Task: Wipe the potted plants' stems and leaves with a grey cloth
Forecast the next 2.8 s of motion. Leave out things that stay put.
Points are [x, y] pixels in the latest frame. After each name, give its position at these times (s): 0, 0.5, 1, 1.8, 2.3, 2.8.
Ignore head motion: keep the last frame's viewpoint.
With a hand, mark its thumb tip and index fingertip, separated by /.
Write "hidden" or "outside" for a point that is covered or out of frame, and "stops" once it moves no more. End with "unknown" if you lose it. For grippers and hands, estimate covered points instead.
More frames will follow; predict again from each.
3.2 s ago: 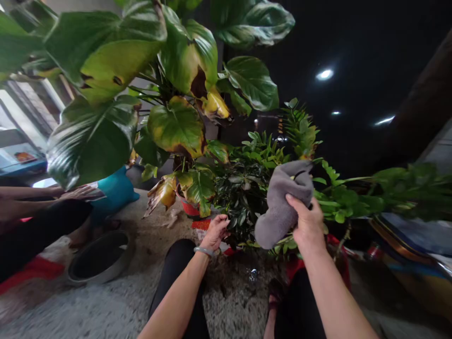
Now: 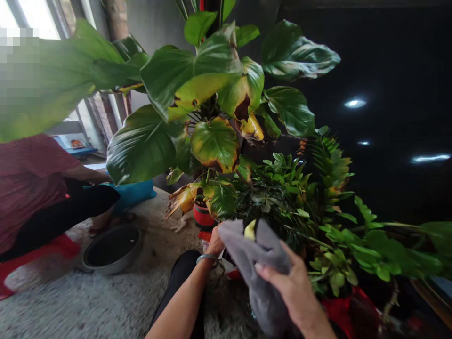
grey cloth: [258, 268] [257, 277] [273, 295] [285, 250] [299, 261] [301, 247]
right hand: [256, 262]/[258, 241] [255, 278]/[260, 250] [270, 280]/[270, 254] [286, 248]/[288, 238] [303, 255]/[305, 249] [299, 243]/[306, 238]

